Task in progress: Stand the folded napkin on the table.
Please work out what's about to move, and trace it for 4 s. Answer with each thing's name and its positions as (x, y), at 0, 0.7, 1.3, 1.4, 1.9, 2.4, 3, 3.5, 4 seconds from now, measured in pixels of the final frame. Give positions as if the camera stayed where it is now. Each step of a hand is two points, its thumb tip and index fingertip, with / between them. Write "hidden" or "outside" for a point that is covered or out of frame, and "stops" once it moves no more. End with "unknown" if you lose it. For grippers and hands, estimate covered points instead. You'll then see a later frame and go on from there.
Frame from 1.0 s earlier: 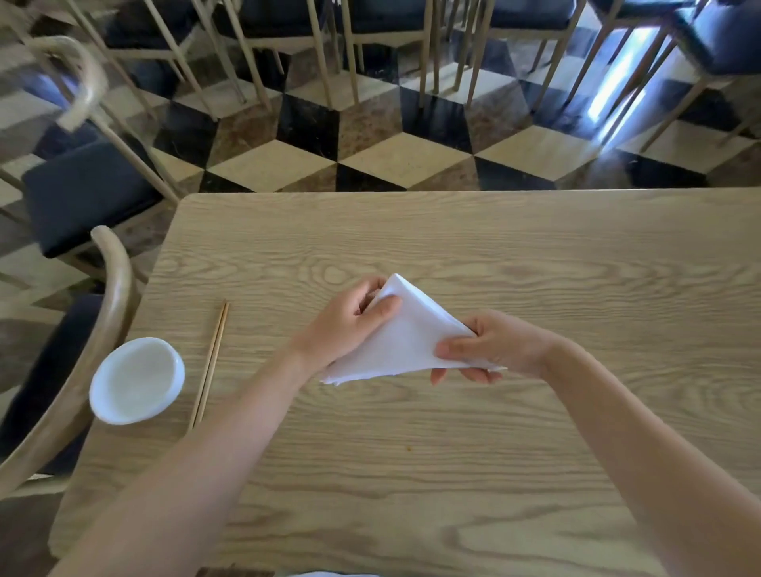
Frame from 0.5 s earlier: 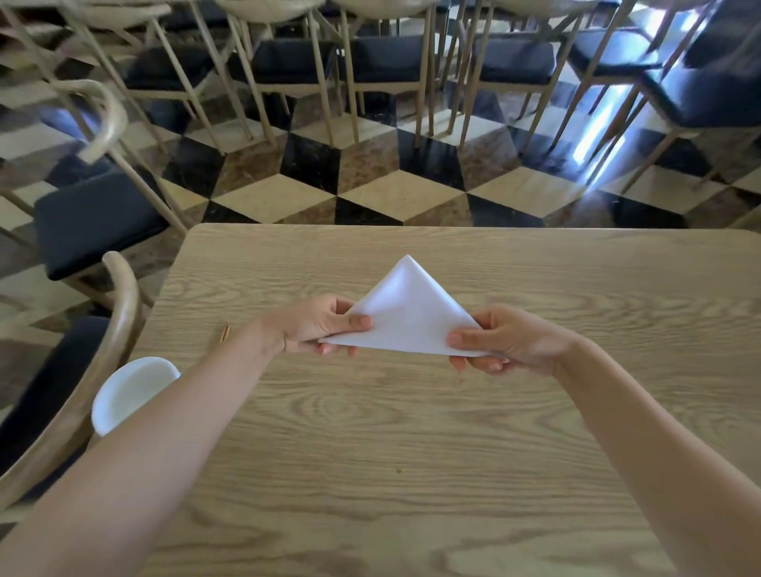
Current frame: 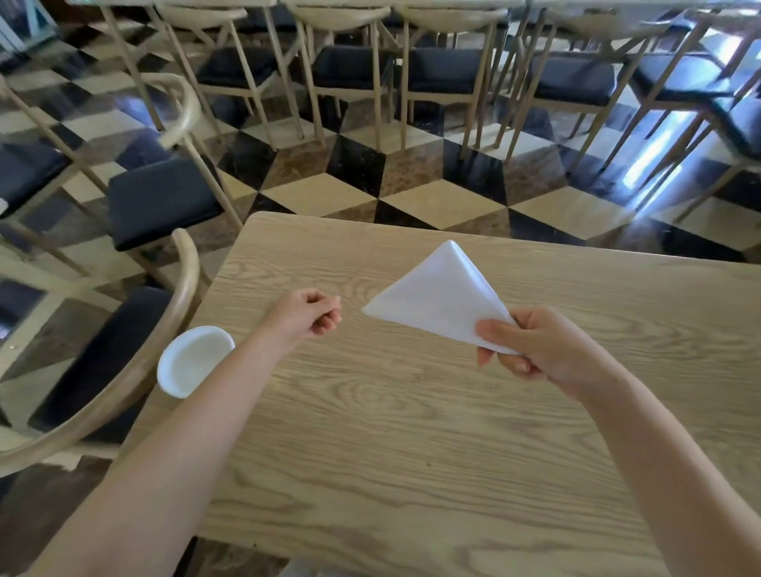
white folded napkin: (442, 300) (279, 355) (284, 396) (286, 398) (294, 399) (301, 394) (302, 397) (303, 394) (289, 399)
left hand: (338, 298)/(339, 307) (269, 382)/(275, 359) (276, 453)/(259, 433) (274, 457)/(260, 433) (266, 461)/(257, 433) (272, 461)/(264, 437) (277, 460)/(273, 443) (290, 463)/(280, 450) (274, 434)/(262, 433)
right hand: (480, 326)/(484, 355) (310, 420)/(312, 377) (319, 371)/(303, 353) (316, 374)/(305, 361) (337, 375)/(332, 368) (354, 364)/(353, 352) (303, 335)/(312, 351) (297, 337)/(294, 347) (353, 353)/(363, 354)

